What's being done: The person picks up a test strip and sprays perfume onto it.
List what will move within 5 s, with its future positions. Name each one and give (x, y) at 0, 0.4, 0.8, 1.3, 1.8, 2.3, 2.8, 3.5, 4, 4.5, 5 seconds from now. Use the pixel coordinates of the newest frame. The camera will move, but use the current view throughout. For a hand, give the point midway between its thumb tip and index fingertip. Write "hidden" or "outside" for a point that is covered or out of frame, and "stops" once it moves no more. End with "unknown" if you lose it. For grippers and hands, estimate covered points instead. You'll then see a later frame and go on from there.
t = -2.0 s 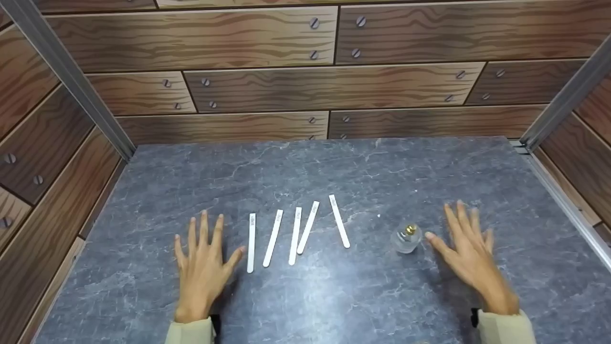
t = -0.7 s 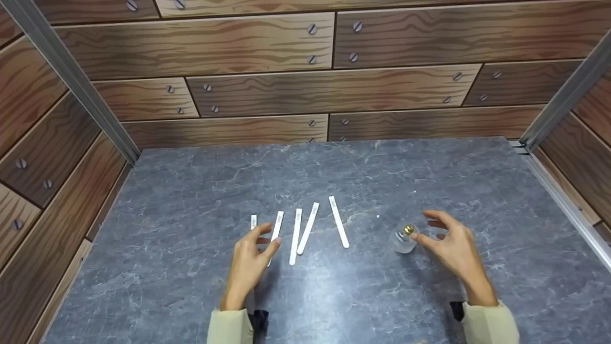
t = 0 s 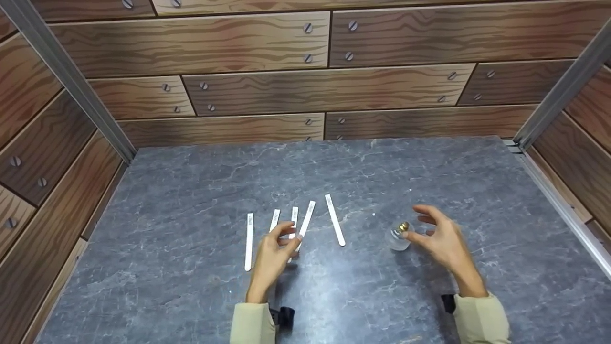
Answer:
left hand: (308, 233) (316, 231) (323, 229) (330, 229) (335, 229) (339, 229) (342, 228) (342, 230) (339, 232) (347, 242) (342, 244)

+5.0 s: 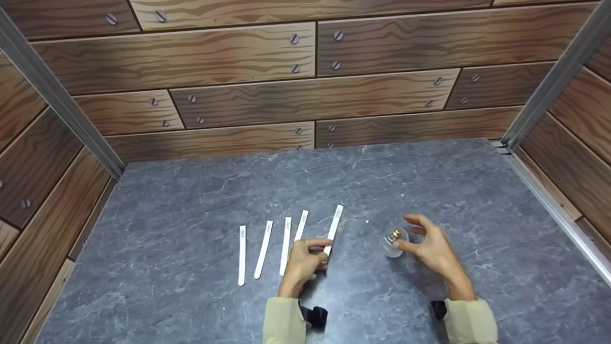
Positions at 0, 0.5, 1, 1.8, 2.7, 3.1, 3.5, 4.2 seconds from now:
white paper test strip: (332, 231) (329, 239) (330, 241) (336, 245) stops
glass perfume bottle with gold nozzle: (393, 245) (393, 245) (393, 245) (396, 243) (397, 241) (402, 240) stops
left hand: (337, 253) (336, 262) (339, 264) (344, 268) stops
right hand: (405, 232) (406, 234) (401, 236) (398, 242) (403, 235) (408, 230) (403, 225) (399, 229)

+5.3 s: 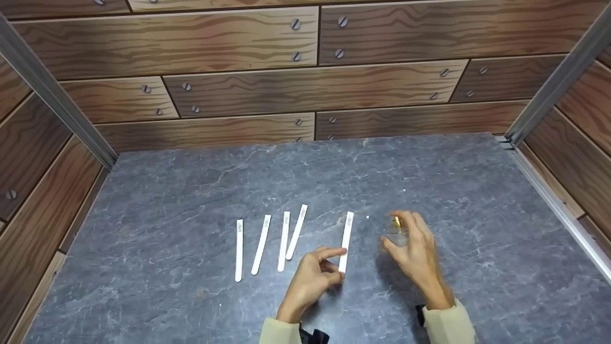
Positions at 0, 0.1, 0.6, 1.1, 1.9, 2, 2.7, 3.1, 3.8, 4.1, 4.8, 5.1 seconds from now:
white paper test strip: (347, 242) (349, 242) (354, 241) (354, 241) (352, 239) (352, 239) (353, 240) (347, 232) (358, 217) (364, 214) (378, 217) (380, 215)
glass perfume bottle with gold nozzle: (400, 239) (399, 238) (395, 237) (399, 237) (400, 235) (400, 236) (400, 237) (414, 234) (422, 231) stops
left hand: (352, 266) (353, 267) (357, 264) (357, 266) (356, 264) (356, 263) (356, 264) (354, 256) (368, 243) (373, 238) (384, 238) (382, 233)
right hand: (393, 229) (393, 230) (391, 230) (396, 229) (393, 225) (393, 225) (397, 227) (408, 222) (416, 220) (415, 221) stops

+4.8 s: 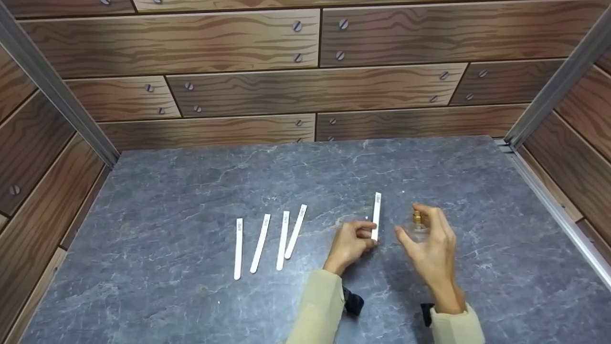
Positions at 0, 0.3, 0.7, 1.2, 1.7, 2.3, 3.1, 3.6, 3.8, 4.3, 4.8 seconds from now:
white paper test strip: (376, 217) (379, 215) (378, 208) (381, 204) stops
left hand: (382, 238) (381, 233) (383, 225) (385, 221) (386, 228) (366, 230) (337, 232) (316, 233) (311, 232) (300, 233) (298, 238)

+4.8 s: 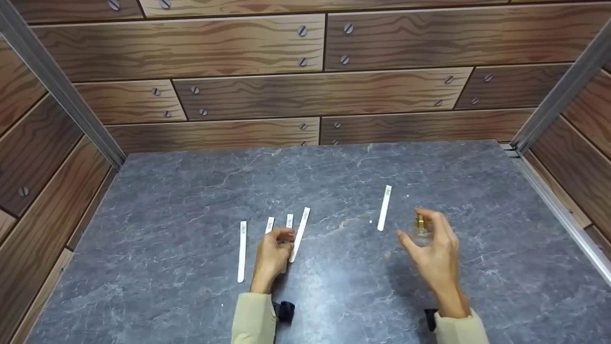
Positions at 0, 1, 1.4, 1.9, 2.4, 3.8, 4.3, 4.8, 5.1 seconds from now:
white paper test strip: (300, 234) (300, 231) (301, 228) (320, 222) (341, 231) (373, 247) (377, 247) stops
glass perfume bottle with gold nozzle: (422, 235) (425, 235) (423, 235) (423, 235) (422, 235) (408, 240) stops
left hand: (301, 242) (304, 244) (306, 246) (318, 241) (338, 249) (372, 269) (376, 272) stops
right hand: (413, 225) (415, 224) (414, 225) (413, 225) (412, 225) (399, 230) stops

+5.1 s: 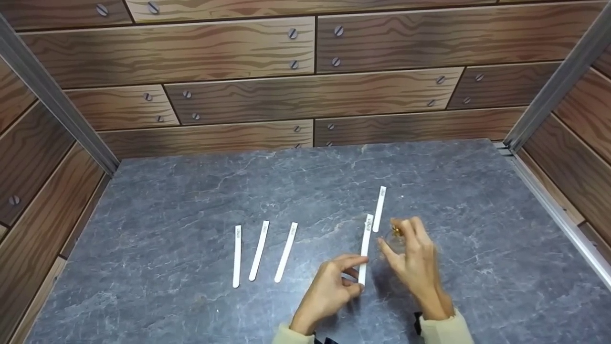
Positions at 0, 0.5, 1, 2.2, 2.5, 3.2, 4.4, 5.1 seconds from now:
white paper test strip: (366, 250) (364, 251) (363, 249) (355, 230) (353, 220) (358, 209) (365, 209) (360, 204)
glass perfume bottle with gold nozzle: (400, 244) (399, 242) (402, 241) (414, 238) (419, 239) (427, 238) stops
left hand: (372, 275) (373, 273) (371, 273) (363, 255) (362, 246) (363, 229) (372, 231) (368, 224)
right hand: (392, 235) (395, 232) (395, 231) (405, 228) (409, 227) (418, 225) stops

